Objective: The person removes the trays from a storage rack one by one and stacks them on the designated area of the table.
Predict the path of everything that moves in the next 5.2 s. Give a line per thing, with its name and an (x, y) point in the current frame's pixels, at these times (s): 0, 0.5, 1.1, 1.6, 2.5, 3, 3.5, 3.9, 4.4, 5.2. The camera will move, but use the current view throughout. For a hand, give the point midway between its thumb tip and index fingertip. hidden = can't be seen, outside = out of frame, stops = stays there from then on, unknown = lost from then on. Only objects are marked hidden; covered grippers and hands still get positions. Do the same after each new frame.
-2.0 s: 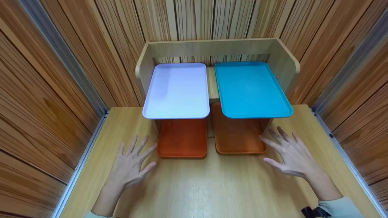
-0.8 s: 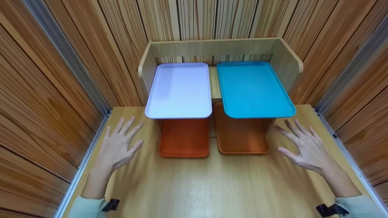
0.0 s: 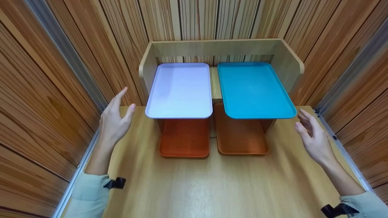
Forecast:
teal plastic tray: (255, 89) (255, 89) (255, 89) (255, 89) (255, 89) (254, 91) (256, 95) (258, 101) (264, 103) (270, 105)
left hand: (132, 97) (135, 79) (144, 70) (146, 69) (148, 71) stops
right hand: (300, 117) (304, 108) (300, 107) (294, 105) (291, 104) (289, 107) (290, 113) (297, 118) (312, 118) (327, 111)

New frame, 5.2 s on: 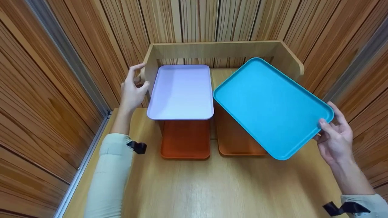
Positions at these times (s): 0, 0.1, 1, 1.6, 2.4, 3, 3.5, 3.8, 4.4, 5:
teal plastic tray: (270, 106) (272, 107) (272, 131) (261, 144) (243, 155) (232, 166) (227, 173) (225, 177) (221, 185) (221, 189)
right hand: (327, 111) (328, 111) (326, 122) (312, 129) (288, 134) (273, 140) (264, 146) (260, 150) (255, 158) (252, 161)

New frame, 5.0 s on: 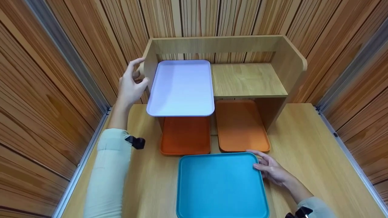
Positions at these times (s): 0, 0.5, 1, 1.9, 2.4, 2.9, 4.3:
right hand: (253, 158) (251, 161) (250, 163) (252, 163) (254, 162) (254, 158) (248, 120)

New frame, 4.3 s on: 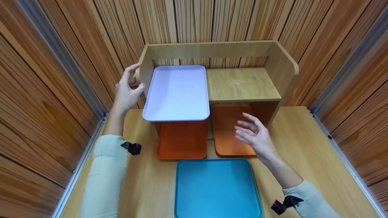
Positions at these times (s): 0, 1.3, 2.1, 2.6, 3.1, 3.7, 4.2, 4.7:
lavender plastic tray: (178, 93) (178, 93) (178, 93) (178, 93) (182, 94) (191, 95) (198, 97) (204, 97)
right hand: (243, 123) (216, 110) (205, 106) (205, 106) (210, 106) (218, 108) (227, 111) (236, 110)

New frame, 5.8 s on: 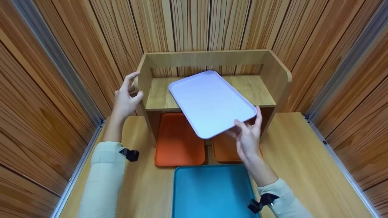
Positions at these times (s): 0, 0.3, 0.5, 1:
lavender plastic tray: (210, 102) (213, 104) (214, 104) (219, 104)
right hand: (251, 113) (256, 113) (258, 112) (263, 111)

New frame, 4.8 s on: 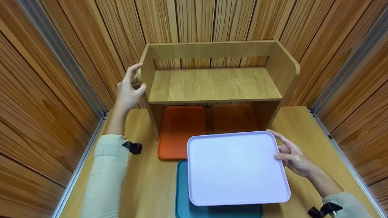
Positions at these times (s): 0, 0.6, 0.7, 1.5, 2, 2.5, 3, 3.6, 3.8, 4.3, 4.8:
lavender plastic tray: (236, 168) (241, 180) (242, 182) (238, 189) (232, 188) (228, 188) (221, 187) stops
right hand: (274, 144) (277, 155) (277, 157) (271, 165) (266, 167) (261, 170) (254, 169) (253, 169) (255, 168) (265, 154) (269, 147)

